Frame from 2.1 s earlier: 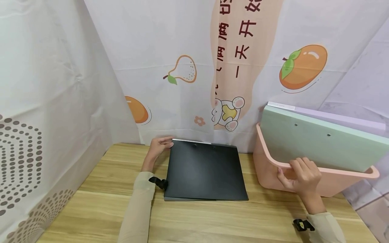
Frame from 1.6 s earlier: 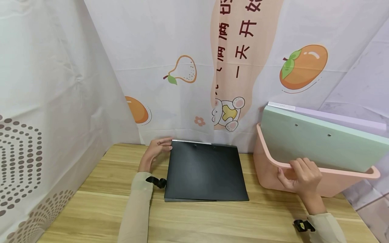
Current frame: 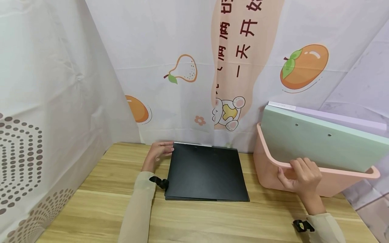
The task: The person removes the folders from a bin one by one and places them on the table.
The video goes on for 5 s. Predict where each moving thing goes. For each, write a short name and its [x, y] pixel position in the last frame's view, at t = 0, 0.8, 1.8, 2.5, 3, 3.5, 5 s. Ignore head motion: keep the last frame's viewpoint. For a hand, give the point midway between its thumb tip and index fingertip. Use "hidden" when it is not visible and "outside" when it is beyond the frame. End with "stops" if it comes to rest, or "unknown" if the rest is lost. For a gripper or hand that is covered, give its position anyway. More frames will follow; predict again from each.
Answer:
left hand: [171, 147] [171, 150] [170, 149] [170, 148] [170, 147] [175, 136] [253, 102]

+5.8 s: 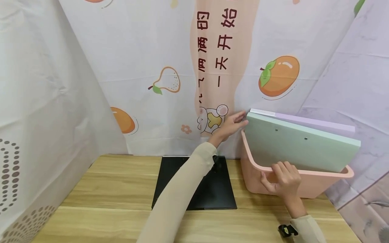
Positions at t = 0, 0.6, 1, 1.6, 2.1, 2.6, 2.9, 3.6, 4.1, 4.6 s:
left hand: [247, 116] [249, 118] [249, 120] [251, 122] [253, 121] [253, 124] stops

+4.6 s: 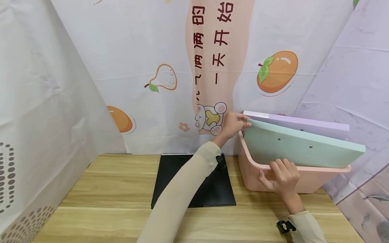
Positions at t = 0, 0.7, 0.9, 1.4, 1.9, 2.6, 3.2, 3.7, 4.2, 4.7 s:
mint green folder: [298, 148] [300, 146] [301, 144] [303, 141] [305, 140] [286, 135] [266, 132] [243, 125] [232, 128] [225, 127]
left hand: [251, 123] [252, 118] [252, 115] [250, 111] [248, 103] [230, 91] [207, 92] [182, 90] [166, 90] [154, 86]

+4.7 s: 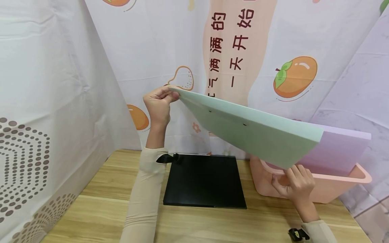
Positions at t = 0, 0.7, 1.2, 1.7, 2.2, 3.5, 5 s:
mint green folder: [242, 130] [227, 136] [223, 136] [211, 136] [206, 146] [205, 154] [205, 156]
left hand: [175, 88] [172, 95] [168, 99] [158, 105] [162, 116] [167, 129] [167, 129]

